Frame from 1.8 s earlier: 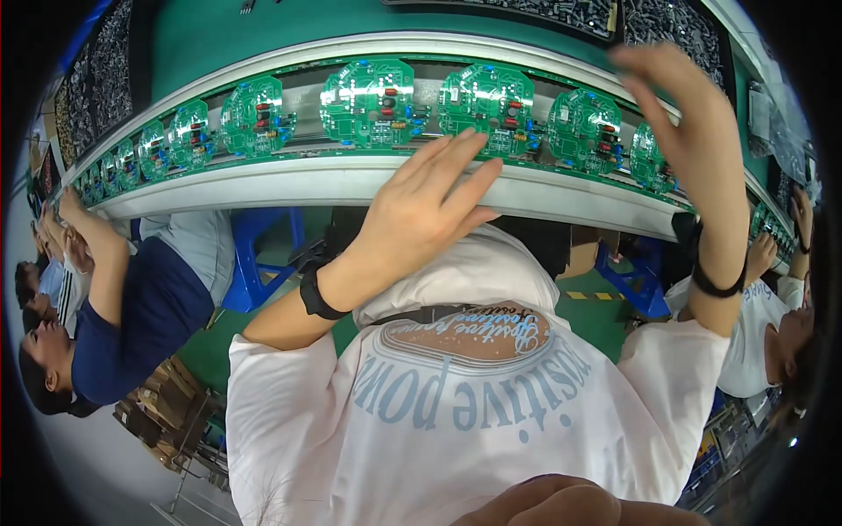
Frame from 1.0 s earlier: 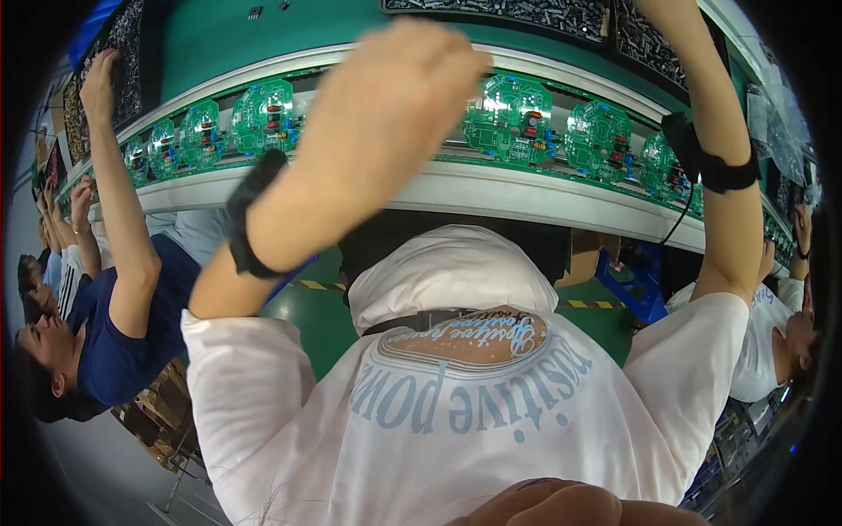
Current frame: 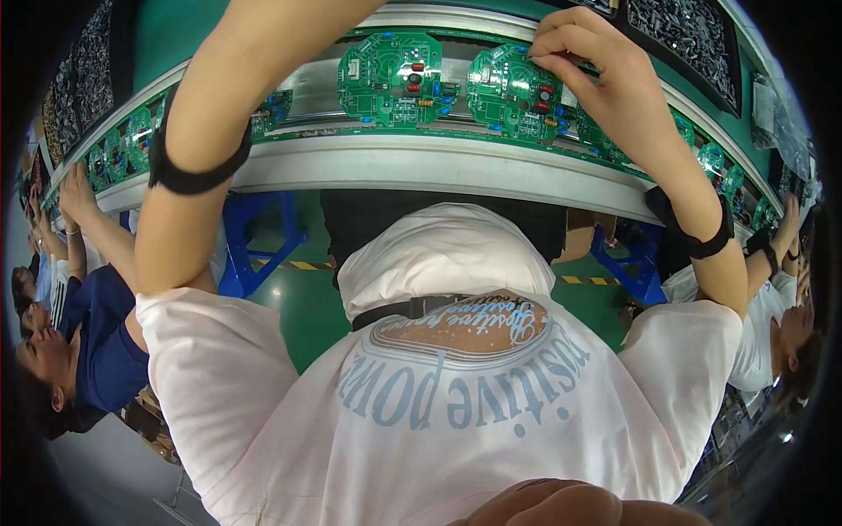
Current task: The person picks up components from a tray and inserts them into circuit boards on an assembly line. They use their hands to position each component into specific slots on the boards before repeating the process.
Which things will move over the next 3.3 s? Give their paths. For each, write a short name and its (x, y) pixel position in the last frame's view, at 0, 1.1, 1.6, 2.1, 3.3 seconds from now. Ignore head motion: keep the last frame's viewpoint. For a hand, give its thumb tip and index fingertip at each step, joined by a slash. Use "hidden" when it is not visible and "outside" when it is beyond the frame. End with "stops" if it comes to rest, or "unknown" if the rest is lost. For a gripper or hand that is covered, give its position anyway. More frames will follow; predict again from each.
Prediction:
left hand: outside (396, 30)/(399, 30) (423, 42)/(421, 32) (399, 35)/(400, 28) unknown

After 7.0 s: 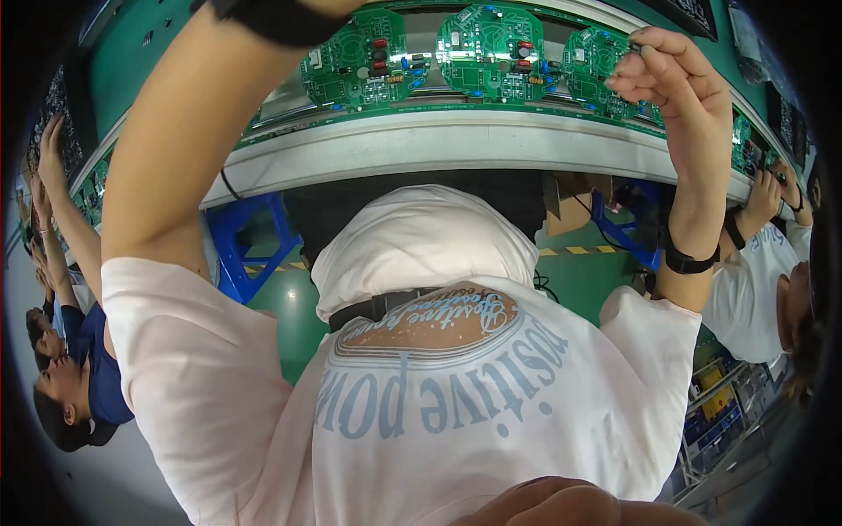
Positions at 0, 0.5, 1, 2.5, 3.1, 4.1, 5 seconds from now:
small black capacitor: (634, 47) (586, 38) (573, 41) (557, 57) (584, 63) hidden hidden
right hand: (658, 60)/(630, 37) (612, 50)/(597, 29) (587, 51)/(583, 39) (578, 65)/(583, 50) (602, 67)/(597, 50) (581, 75)/(575, 53) (531, 37)/(535, 13)

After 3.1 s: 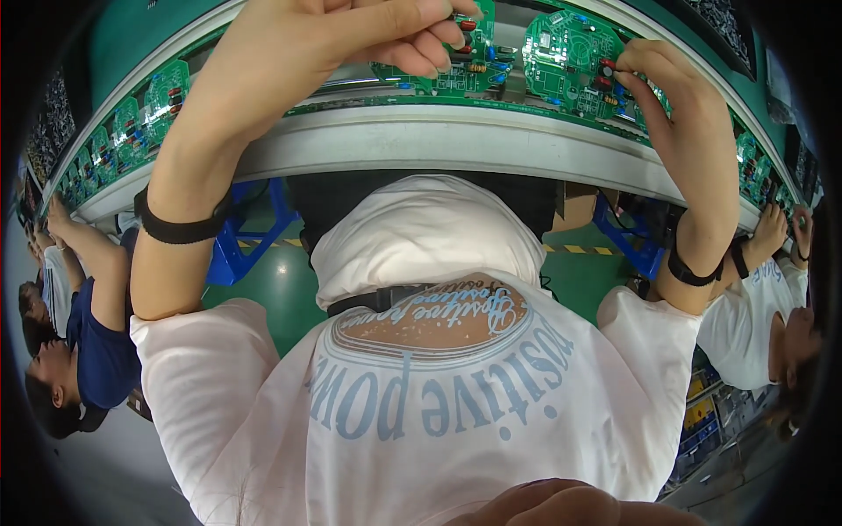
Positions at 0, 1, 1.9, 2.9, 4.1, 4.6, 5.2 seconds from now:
green circuit board: (574, 60) (574, 60) (574, 60) (574, 60) (574, 60) (574, 60) (632, 95)
left hand: (430, 8)/(453, 13) outside (480, 19)/(487, 8) (477, 16)/(477, 7) (497, 20)/(505, 9) (493, 22)/(490, 11) (329, 91)/(303, 49)
right hand: (630, 75)/(627, 58) (613, 82)/(611, 60) (576, 39)/(586, 16) (570, 34)/(563, 17) unknown

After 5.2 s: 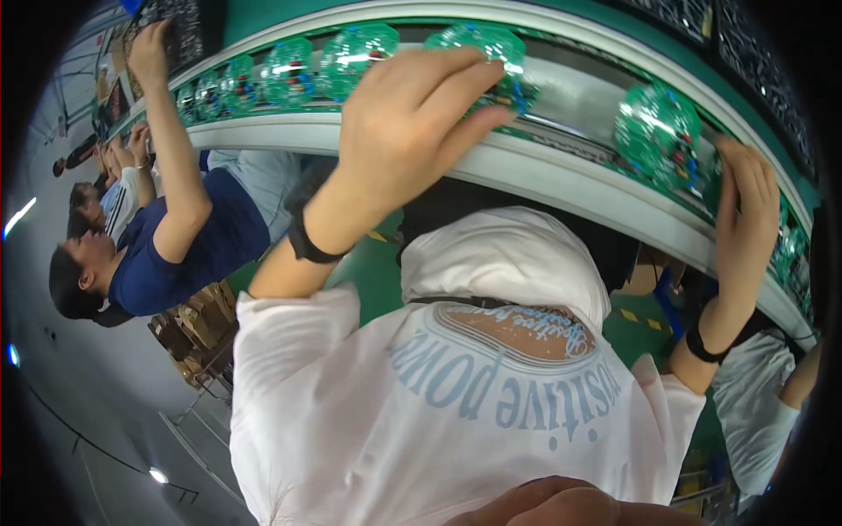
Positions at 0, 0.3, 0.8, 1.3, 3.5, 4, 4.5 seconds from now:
green circuit board: (717, 188) (743, 197) (753, 202) stops
green circuit board: (479, 63) (492, 68) (537, 76) (609, 108) stops
green circuit board: (358, 59) (369, 51) (408, 53) (496, 73) stops
left hand: (495, 114)/(489, 72) (461, 128)/(438, 66) (525, 130)/(519, 55) (562, 82)/(584, 34) (480, 32)/(495, 28) (495, 39)/(501, 27) (482, 32)/(490, 25)
right hand: (736, 166)/(730, 144) (760, 170)/(755, 150) outside outside unknown

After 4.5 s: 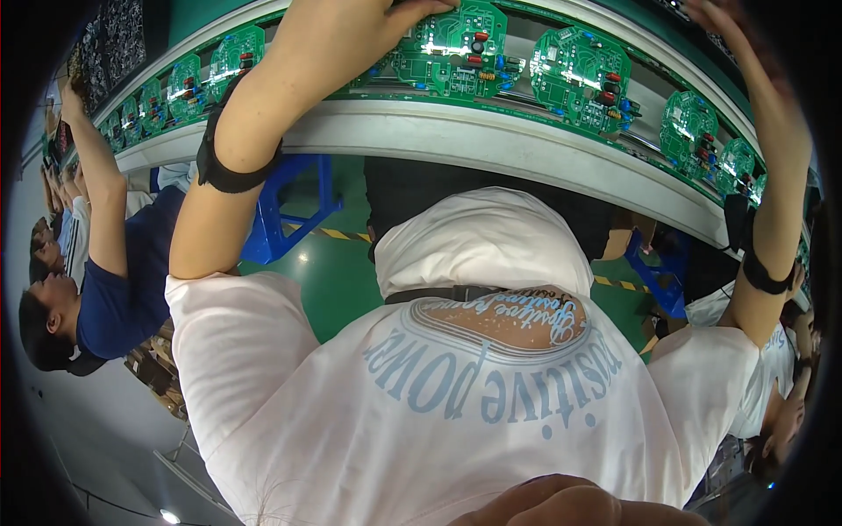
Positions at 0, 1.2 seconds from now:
left hand: (436, 5)/outside (462, 17)/(483, 3)

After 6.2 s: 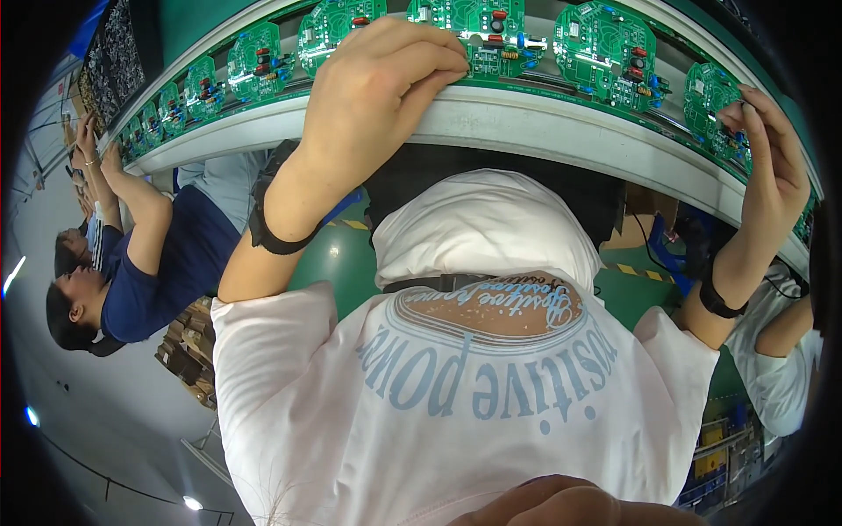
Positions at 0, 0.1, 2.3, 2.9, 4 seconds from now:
small black capacitor: (742, 101) (742, 100) (667, 70) (676, 78) (669, 72)
right hand: (754, 117)/(741, 83) (752, 115)/(739, 83) (677, 89)/(681, 72) (699, 101)/(719, 98) (683, 88)/(682, 66)

